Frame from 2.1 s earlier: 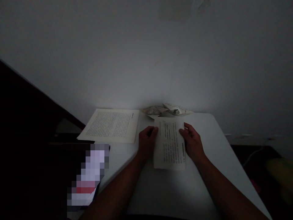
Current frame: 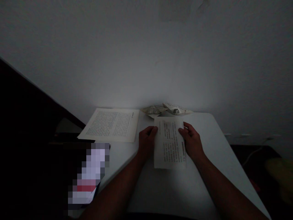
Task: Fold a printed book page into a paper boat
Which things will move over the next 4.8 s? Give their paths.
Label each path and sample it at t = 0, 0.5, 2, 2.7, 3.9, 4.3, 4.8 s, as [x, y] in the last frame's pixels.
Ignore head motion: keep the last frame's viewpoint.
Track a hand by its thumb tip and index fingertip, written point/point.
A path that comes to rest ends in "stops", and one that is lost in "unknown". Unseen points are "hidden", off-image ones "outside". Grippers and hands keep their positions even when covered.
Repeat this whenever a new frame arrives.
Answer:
folded printed book page: [170, 143] [170, 143] [167, 150] [167, 150] [167, 150] [167, 149] [168, 148]
left hand: [157, 127]/[160, 130] [157, 127]/[160, 130] [156, 132]/[154, 136] [157, 133]/[155, 136] stops
right hand: [180, 128]/[180, 124] [180, 128]/[180, 124] [168, 140]/[170, 138] [168, 140]/[170, 140] [162, 136]/[166, 138] [164, 134]/[168, 137] [171, 138]/[173, 140]

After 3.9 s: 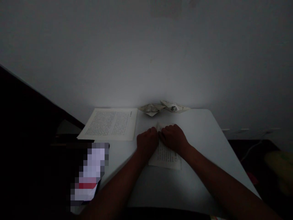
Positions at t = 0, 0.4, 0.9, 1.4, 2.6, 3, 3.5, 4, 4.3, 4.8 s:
folded printed book page: [165, 147] [165, 146] [166, 145] [166, 146] [165, 146] [165, 146] [164, 145] [162, 137] [162, 141] [161, 145]
left hand: [155, 132]/[153, 134] [154, 132]/[153, 135] [154, 132]/[154, 134] [154, 133]/[154, 133] [155, 132]/[154, 133] [155, 132]/[154, 133] [155, 132]/[153, 134] [148, 125]/[149, 130] [148, 126]/[145, 136] [150, 130]/[147, 136]
right hand: [160, 133]/[164, 136] [162, 131]/[166, 135] [169, 135]/[171, 137] [166, 143]/[170, 143] [169, 149]/[170, 136] [166, 151]/[169, 132] [164, 155]/[169, 131] [173, 128]/[174, 121] [176, 131]/[173, 128] [169, 141]/[166, 131]

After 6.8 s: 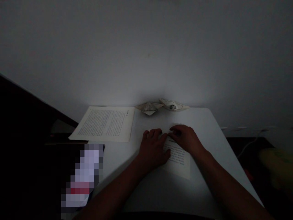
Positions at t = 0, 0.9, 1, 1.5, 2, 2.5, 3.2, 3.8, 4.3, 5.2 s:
left hand: [169, 152]/[168, 135] [168, 152]/[166, 135] [168, 152]/[166, 135] [143, 129]/[148, 124] [141, 130]/[146, 125] [140, 129]/[145, 124] [144, 130]/[146, 126] [167, 150]/[166, 150] [167, 150]/[168, 141] [167, 151]/[170, 139]
right hand: [169, 134]/[169, 130] [168, 135]/[167, 133] [167, 137]/[166, 135] [173, 137]/[172, 134] [172, 136]/[172, 128] [166, 141]/[165, 126] [165, 142]/[166, 126] [167, 141]/[166, 126] [170, 138]/[171, 124] [168, 127]/[169, 125]

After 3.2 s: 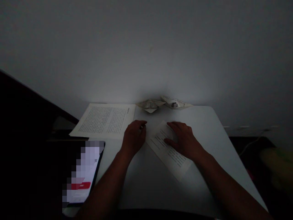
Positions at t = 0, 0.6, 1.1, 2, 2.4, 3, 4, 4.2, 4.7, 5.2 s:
folded printed book page: [170, 149] [170, 149] [171, 149] [174, 150] [174, 151] [157, 146] [156, 146] [157, 146] [158, 146] [157, 143]
left hand: [145, 128]/[147, 124] [168, 148]/[167, 148] [168, 149]/[170, 140] [168, 149]/[171, 137] [167, 150]/[171, 138] [165, 132]/[163, 131] [166, 130]/[162, 131] [166, 130]/[162, 131] [164, 129]/[161, 131] [159, 122]/[157, 123]
right hand: [167, 140]/[167, 124] [168, 139]/[168, 124] [171, 136]/[172, 122] [169, 125]/[170, 123] [164, 120]/[165, 120] [172, 130]/[171, 129] [168, 151]/[171, 130] [165, 159]/[171, 133] [168, 141]/[173, 125] [171, 129]/[174, 127]

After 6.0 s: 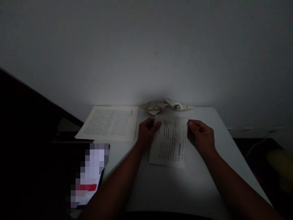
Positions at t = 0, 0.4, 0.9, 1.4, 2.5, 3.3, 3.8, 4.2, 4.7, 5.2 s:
folded printed book page: [169, 141] [167, 141] [169, 144] [172, 145] [172, 145] [170, 137] [171, 138] [172, 126] [175, 121] [168, 116]
left hand: [161, 123]/[159, 123] [159, 124]/[157, 125] [158, 127]/[155, 127] [158, 129]/[157, 129] [166, 133]/[169, 130] [152, 121]/[151, 120] [150, 119]/[150, 118] [153, 123]/[152, 120] [162, 126]/[159, 127] [157, 122]/[156, 126]
right hand: [188, 124]/[186, 123] [182, 127]/[183, 127] [181, 130]/[183, 128] [184, 127]/[184, 126] [181, 130]/[181, 134] [191, 124]/[186, 126] [187, 126]/[187, 126] [196, 121]/[195, 121] [198, 120]/[198, 120] [194, 122]/[194, 119]

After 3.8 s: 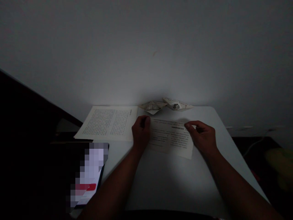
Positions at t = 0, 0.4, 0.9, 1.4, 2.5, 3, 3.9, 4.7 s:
folded printed book page: [170, 137] [172, 125] [174, 121] [167, 116] [176, 138] [176, 140] [175, 120] [170, 145]
left hand: [149, 118]/[149, 118] [153, 122]/[152, 119] [161, 125]/[159, 126] [157, 122]/[156, 126] [168, 138]/[168, 129] [167, 137]/[169, 128] [163, 129]/[165, 131] [158, 123]/[162, 125]
right hand: [186, 125]/[186, 125] [195, 120]/[194, 121] [198, 119]/[197, 119] [194, 122]/[194, 118] [185, 137]/[186, 130] [186, 135]/[188, 130] [188, 128]/[185, 135] [186, 132]/[190, 140]

